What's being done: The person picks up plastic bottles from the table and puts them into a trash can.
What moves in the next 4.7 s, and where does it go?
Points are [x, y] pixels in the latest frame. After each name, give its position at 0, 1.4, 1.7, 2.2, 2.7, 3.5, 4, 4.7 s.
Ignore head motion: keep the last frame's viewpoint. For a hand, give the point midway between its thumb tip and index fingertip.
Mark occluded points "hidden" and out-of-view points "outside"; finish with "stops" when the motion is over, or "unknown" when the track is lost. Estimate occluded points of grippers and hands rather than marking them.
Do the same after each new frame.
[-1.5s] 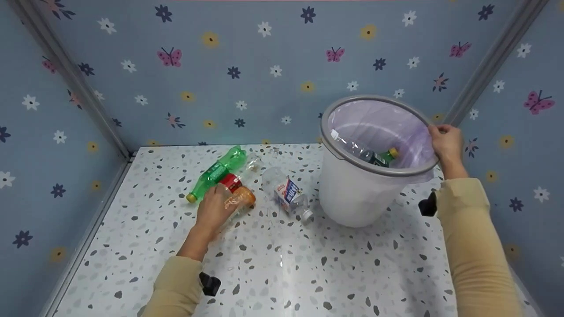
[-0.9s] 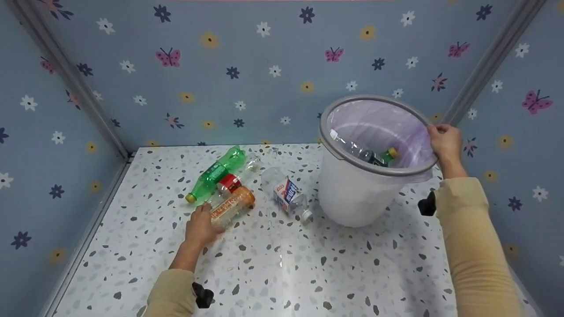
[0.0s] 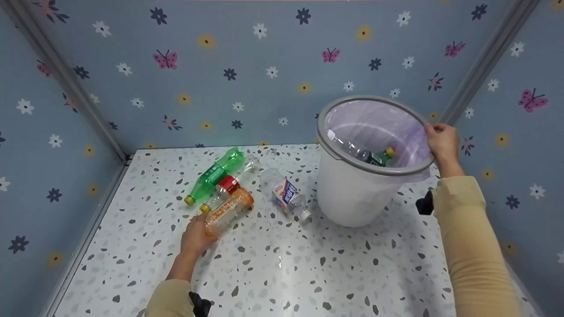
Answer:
orange-label plastic bottle: [227, 212] [228, 206] [233, 198] [245, 181] [255, 167] [284, 141] [310, 125] [346, 120]
left hand: [205, 220] [206, 216] [211, 208] [222, 192] [231, 179] [256, 153] [280, 136] [314, 125]

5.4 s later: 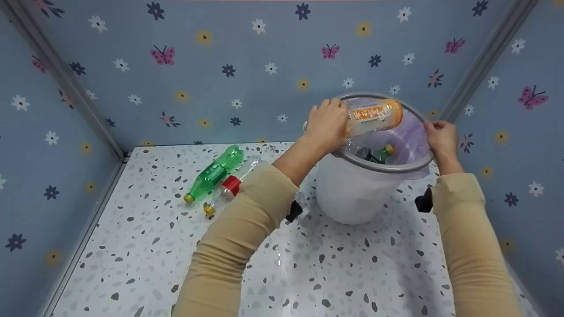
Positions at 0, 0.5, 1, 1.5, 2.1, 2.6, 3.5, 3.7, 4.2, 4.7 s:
orange-label plastic bottle: [367, 119] [374, 126] [380, 134] [378, 141] stops
left hand: [340, 120] [352, 119] [362, 119] [362, 114] [334, 115] [306, 122] [279, 153] [276, 159] [273, 175] [277, 185]

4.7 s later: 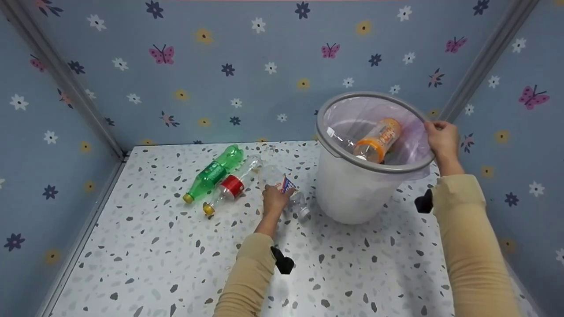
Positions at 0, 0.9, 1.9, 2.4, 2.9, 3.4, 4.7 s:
clear bottle with blue and white label: [285, 189] [284, 190] [283, 190] [282, 190] [282, 192] [280, 187] [289, 152]
left hand: [276, 184] [280, 192] [280, 191] [279, 192] [276, 193] [271, 192] [272, 157]

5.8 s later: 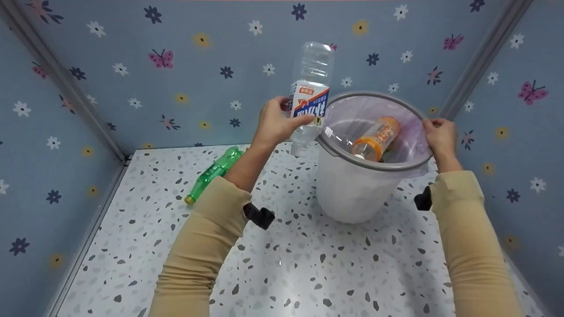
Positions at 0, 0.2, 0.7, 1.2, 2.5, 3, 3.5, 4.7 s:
clear bottle with blue and white label: [310, 97] [321, 87] [352, 80] [369, 84] [363, 119] [358, 119] stops
left hand: [296, 105] [309, 97] [338, 90] [353, 93] [346, 103] [332, 105] [308, 118] [252, 174]

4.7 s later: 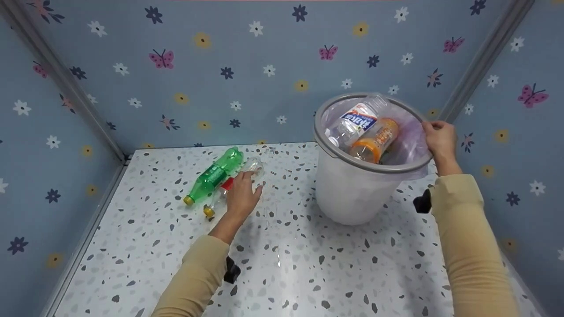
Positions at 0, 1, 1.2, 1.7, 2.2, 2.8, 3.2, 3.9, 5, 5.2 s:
clear bottle with red label and yellow cap: [228, 186] [228, 186] [228, 186] [228, 186] [237, 187] [240, 186] [241, 184] [248, 171] [265, 146] [272, 142]
left hand: [251, 175] [220, 193] [217, 196] [212, 198] [212, 200] [217, 200] [220, 198] [226, 187] [237, 168] [241, 165]

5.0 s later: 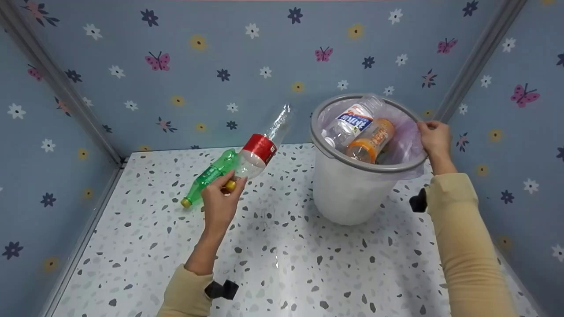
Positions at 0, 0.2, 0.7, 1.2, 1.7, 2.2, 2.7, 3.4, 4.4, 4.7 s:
clear bottle with red label and yellow cap: [262, 146] [268, 143] [290, 134] [324, 133] [353, 137] [370, 141] [378, 143] [384, 140] [390, 144] [391, 149]
left hand: [234, 170] [238, 166] [257, 157] [284, 151] [311, 145] [330, 141] [342, 139] [361, 124] [374, 122] [375, 126]

